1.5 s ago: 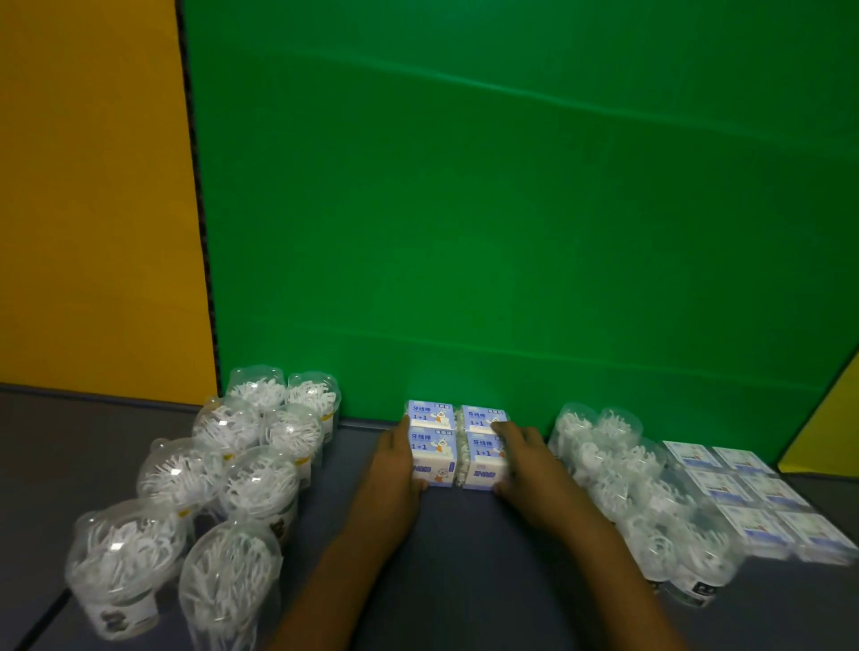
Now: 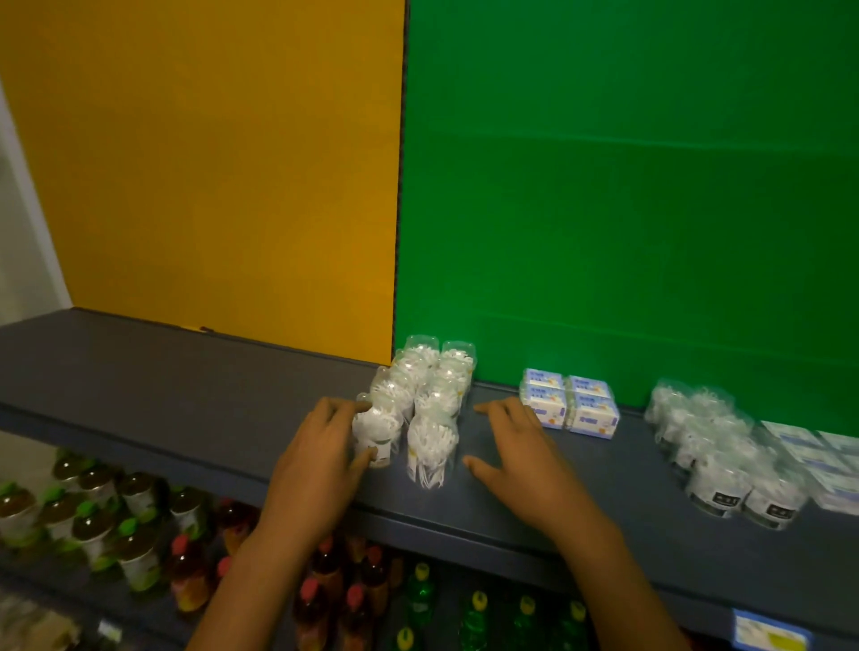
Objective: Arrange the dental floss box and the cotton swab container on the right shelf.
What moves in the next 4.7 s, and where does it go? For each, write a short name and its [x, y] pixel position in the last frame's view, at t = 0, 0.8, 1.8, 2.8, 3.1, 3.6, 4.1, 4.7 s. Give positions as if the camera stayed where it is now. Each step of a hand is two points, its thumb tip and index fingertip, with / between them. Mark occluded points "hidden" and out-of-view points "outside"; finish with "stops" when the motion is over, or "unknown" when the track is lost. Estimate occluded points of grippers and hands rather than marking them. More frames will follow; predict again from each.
clear floss pick tub with dark bear label: [377, 436] [378, 436] [381, 435] [389, 438] [392, 441] stops
clear floss pick tub with white cartoon label: [432, 450] [429, 444] [430, 443] [443, 450] [447, 454] [452, 461] stops
left hand: [374, 446]/[370, 401] [372, 430]/[373, 388] [381, 380]/[389, 363] [374, 420]/[382, 386] [376, 415]/[384, 384] [398, 356]/[404, 335] [410, 358]/[405, 347] [416, 337]/[419, 327]
right hand: [461, 451]/[473, 403] [422, 439]/[425, 395] [445, 389]/[436, 374] [422, 421]/[428, 395] [427, 418]/[431, 395] [448, 364]/[452, 348] [447, 366]/[446, 352] [460, 350]/[462, 335]

